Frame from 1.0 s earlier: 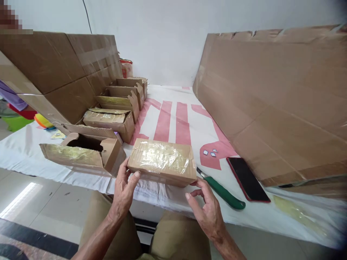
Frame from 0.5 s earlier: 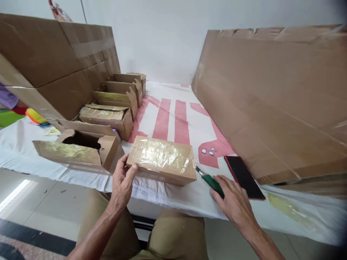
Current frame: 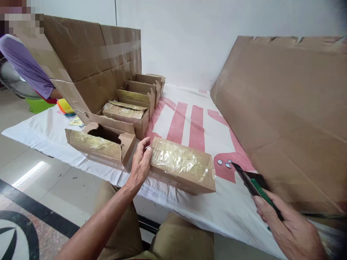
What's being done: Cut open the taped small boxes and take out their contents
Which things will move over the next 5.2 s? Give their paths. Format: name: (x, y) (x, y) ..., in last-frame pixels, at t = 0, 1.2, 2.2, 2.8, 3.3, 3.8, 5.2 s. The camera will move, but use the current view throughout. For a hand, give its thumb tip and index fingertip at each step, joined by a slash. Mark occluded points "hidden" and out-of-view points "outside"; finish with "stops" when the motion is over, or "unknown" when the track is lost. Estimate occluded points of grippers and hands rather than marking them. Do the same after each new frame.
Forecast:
green utility knife: (258, 190) (171, 149) (176, 154) (223, 168) (276, 184) (223, 198) (229, 209)
left hand: (150, 147)/(150, 139) (149, 147)/(152, 139) (149, 149)/(154, 143) (150, 149)/(155, 143) (151, 148)/(151, 140) (150, 162)/(148, 161) (113, 168)/(92, 158)
right hand: (252, 196)/(245, 186) (179, 153)/(175, 152) (185, 157)/(183, 156) unknown

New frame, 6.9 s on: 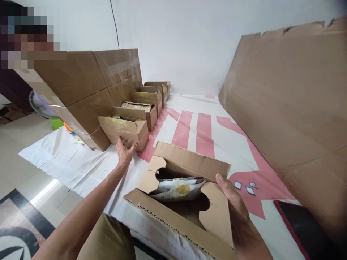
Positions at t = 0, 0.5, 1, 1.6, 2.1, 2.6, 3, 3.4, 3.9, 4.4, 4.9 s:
small taped cardboard box: (183, 199) (177, 202) (178, 198) (179, 191) (179, 191) (179, 191) (179, 191) (179, 191) (179, 191) (179, 191) (183, 195)
white and red snack pouch: (178, 189) (178, 189) (171, 188) (120, 251) (135, 231) (104, 232) (95, 186) (117, 151) (122, 144) (120, 146) (120, 146)
left hand: (136, 144)/(121, 134) (126, 186)/(130, 167) (131, 202)/(140, 177) (59, 237)/(110, 188) outside/(81, 167) (64, 243)/(73, 171) (68, 191)/(76, 171) (104, 151)/(102, 145) (113, 154)/(109, 143) (106, 180)/(107, 165) (144, 197)/(142, 177)
right hand: (215, 170)/(198, 170) (237, 175)/(234, 170) (183, 180)/(179, 184) unknown

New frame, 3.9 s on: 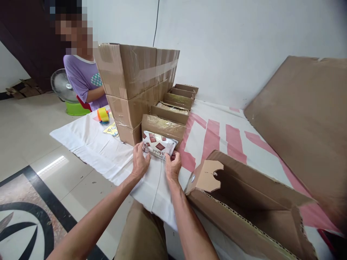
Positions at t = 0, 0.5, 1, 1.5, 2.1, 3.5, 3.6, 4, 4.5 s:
small taped cardboard box: (249, 209) (249, 209) (255, 218) (257, 218) (218, 204) (147, 155) (150, 155) (150, 151) hidden
left hand: (148, 154)/(145, 142) (152, 182)/(152, 166) (220, 213)/(202, 189) (226, 213)/(204, 194) (189, 193)/(176, 181) (158, 175)/(136, 159) (159, 174)/(138, 158) (161, 168)/(144, 154) unknown
right hand: (168, 153)/(171, 152) (158, 248)/(153, 228) outside/(331, 258) (281, 259)/(297, 226) (253, 231)/(255, 207) (181, 185)/(181, 175) stops

